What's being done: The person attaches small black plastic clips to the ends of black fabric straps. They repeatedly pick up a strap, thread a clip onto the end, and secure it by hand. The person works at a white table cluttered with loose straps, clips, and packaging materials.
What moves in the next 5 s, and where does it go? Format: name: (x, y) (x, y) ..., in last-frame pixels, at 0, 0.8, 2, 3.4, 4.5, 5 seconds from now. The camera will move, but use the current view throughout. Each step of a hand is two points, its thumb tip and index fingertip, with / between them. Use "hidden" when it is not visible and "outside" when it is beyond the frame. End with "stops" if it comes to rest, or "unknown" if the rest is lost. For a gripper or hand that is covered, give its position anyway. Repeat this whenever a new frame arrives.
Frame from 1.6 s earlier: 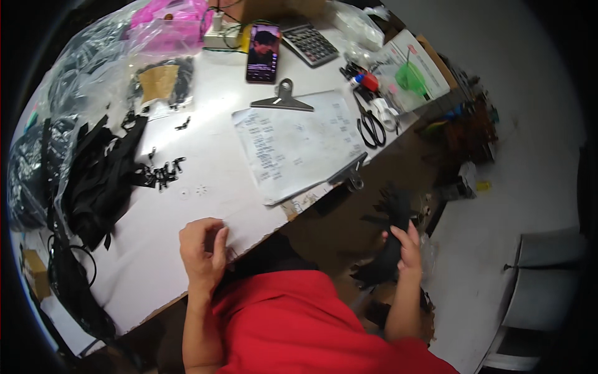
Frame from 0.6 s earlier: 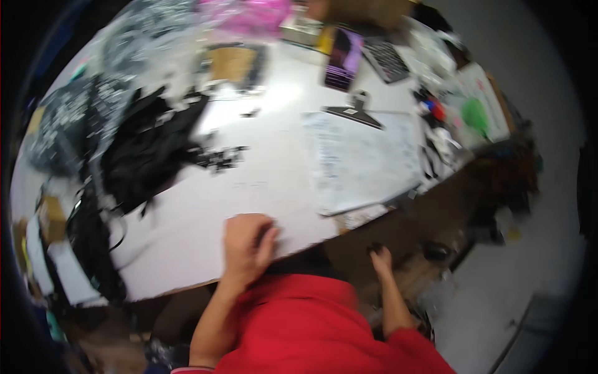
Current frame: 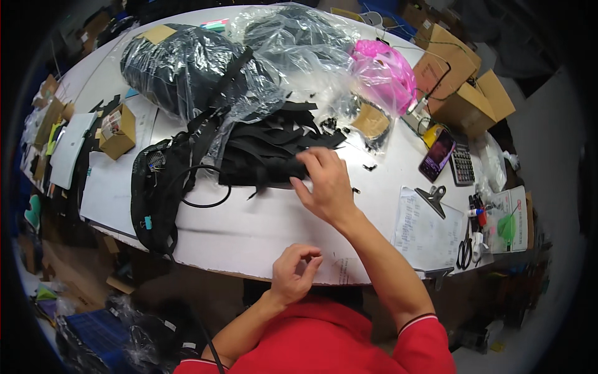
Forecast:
bundle of black fabric straps: (266, 161) (276, 125) (248, 136) (287, 210) (313, 220) (316, 225)
black fabric strap: hidden hidden (382, 222) (400, 206) stops
black fabric strap: hidden hidden (392, 136) (412, 242) (339, 241) (340, 250)
left hand: (319, 257)/(317, 251) (317, 259)/(314, 256) (226, 103)/(284, 79) (263, 167)/(273, 166) (332, 223)/(339, 216) (328, 240)/(340, 218)
right hand: (303, 181)/(304, 158) (317, 95)/(310, 89) (417, 159)/(409, 149) (445, 217)/(441, 226) (351, 264)/(347, 270) (345, 265)/(344, 274)

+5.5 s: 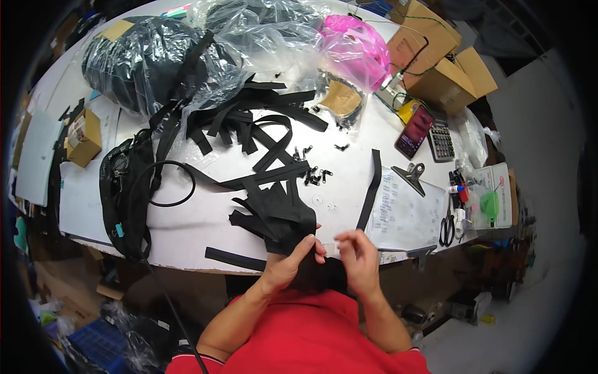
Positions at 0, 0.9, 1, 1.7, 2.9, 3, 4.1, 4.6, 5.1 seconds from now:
bundle of black fabric straps: (288, 224) (298, 253) (298, 253) (296, 251) (350, 282) (345, 280) (324, 283) (323, 290) (324, 295)
left hand: (312, 239)/(319, 231) (311, 255)/(317, 252) (311, 254)/(318, 251) (309, 256)/(315, 256) (362, 299)/(374, 295) (359, 293)/(370, 290) (332, 280)/(345, 273) stops
right hand: (329, 247)/(334, 242) (337, 216)/(334, 213) (339, 217)/(337, 215) (346, 213)/(352, 214) (361, 239)/(358, 214) (355, 236)/(358, 210) (330, 227)/(332, 212) (329, 234)/(332, 226) (340, 180)/(343, 172)

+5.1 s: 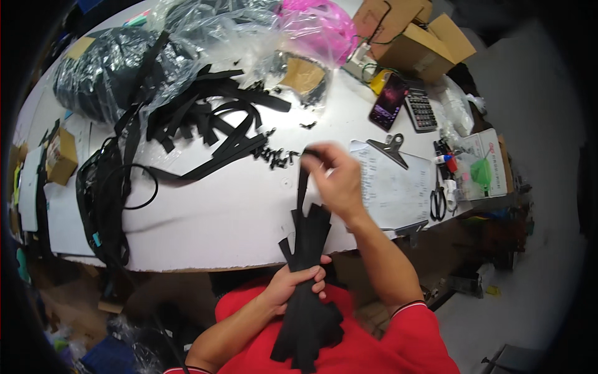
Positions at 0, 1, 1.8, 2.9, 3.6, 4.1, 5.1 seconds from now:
bundle of black fabric straps: (306, 285) (287, 256) (289, 272) (241, 210) (211, 215) (294, 268) (239, 257)
left hand: (317, 267)/(328, 259) (305, 265)/(316, 251) (300, 274)/(311, 265) (194, 201)/(194, 189) (208, 210)/(227, 183) (314, 300)/(319, 295) (237, 256)/(252, 244)
right hand: (307, 159)/(310, 151) (324, 205)/(320, 197) (306, 220)/(308, 208) (319, 158)/(318, 145) (444, 311)/(474, 279) (314, 231)/(300, 233) unknown

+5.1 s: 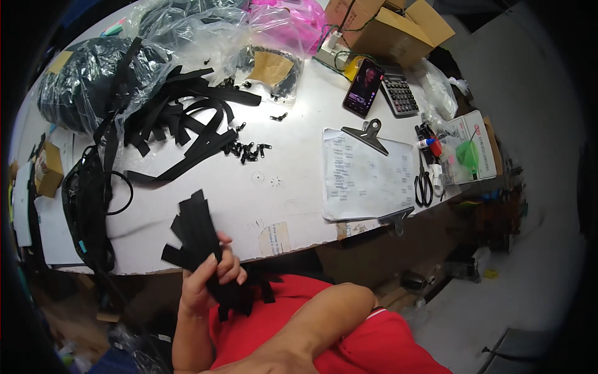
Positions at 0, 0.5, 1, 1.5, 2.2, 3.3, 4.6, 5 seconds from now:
bundle of black fabric straps: (210, 254) (238, 240) (223, 240) (236, 252) (216, 239) (234, 239) (225, 244) (228, 250)
black fabric strap: hidden (256, 223) (267, 251) (264, 247) (249, 253) (264, 266) stops
small black clip: hidden hidden hidden hidden (282, 176) (269, 243) (259, 248) (262, 250)
left hand: (209, 254)/(223, 241) (255, 246)/(260, 232) (256, 256)/(253, 235) (244, 247)/(240, 238) (239, 240)/(239, 237) (264, 249)/(262, 240) (253, 255)/(250, 239) (251, 256)/(254, 247)

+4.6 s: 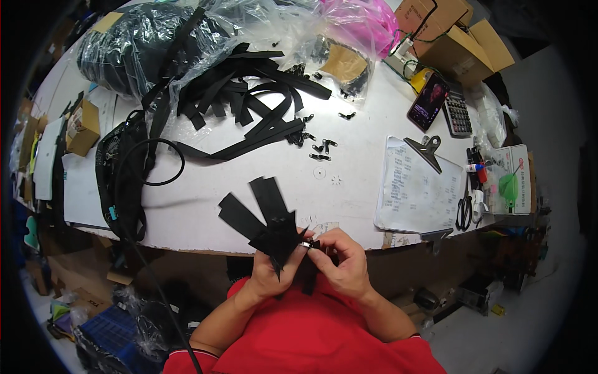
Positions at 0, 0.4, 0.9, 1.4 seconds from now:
black fabric strap: (310, 268) (309, 267) (312, 271) (356, 221)
small black clip: (309, 244) (312, 247) (317, 250) (350, 233)
left hand: (302, 249)/(303, 233) (300, 250)/(306, 242) (302, 251)/(303, 244) (291, 230)/(302, 221)
right hand: (314, 251)/(316, 250) (309, 252)/(314, 253) (310, 255)/(316, 246) (345, 242)/(345, 239)

